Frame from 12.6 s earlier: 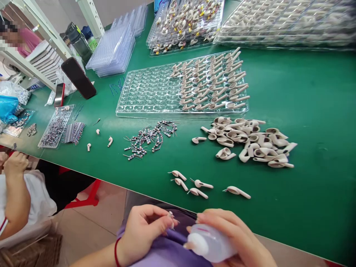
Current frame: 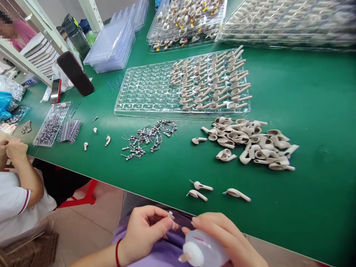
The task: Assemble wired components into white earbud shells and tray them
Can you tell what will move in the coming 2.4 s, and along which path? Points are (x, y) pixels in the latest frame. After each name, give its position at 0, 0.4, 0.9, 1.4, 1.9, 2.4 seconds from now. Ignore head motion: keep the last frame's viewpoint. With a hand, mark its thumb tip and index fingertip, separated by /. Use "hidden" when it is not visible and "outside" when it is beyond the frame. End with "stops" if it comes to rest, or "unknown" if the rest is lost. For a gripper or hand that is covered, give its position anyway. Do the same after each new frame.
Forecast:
translucent glue bottle with needle tip: hidden (188, 240) (187, 240) (186, 239) (222, 255) (230, 258)
left hand: (174, 220)/(173, 221) (177, 214)/(176, 224) (176, 214)/(175, 223) (178, 213)/(176, 222) (168, 222)/(173, 218) (168, 222)/(175, 217)

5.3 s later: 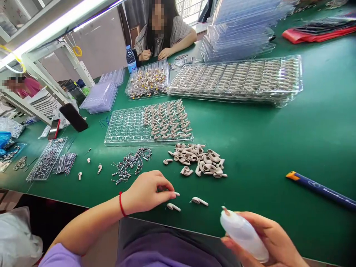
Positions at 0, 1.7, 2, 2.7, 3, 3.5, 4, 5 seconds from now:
translucent glue bottle with needle tip: hidden hidden hidden hidden (164, 245) (163, 242) (163, 242) (203, 247)
white earbud shell with wire: (173, 194) (148, 219) (149, 219) (160, 238) (162, 236) (161, 234) (162, 234) (155, 229)
left hand: (176, 199)/(174, 198) (145, 222)/(148, 220) (144, 222)/(148, 219) (161, 236)/(163, 242) (162, 232)/(165, 244) (163, 229)/(164, 243) (163, 230)/(164, 242) (151, 232)/(155, 226)

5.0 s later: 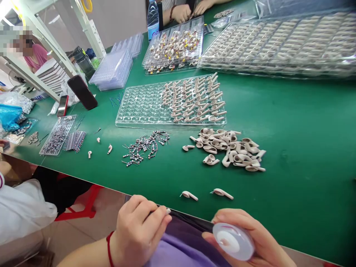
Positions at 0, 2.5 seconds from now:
translucent glue bottle with needle tip: (233, 241) (348, 220)
white earbud shell with wire: (167, 211) (191, 229)
left hand: (163, 214)/(168, 210) (187, 232)/(190, 226)

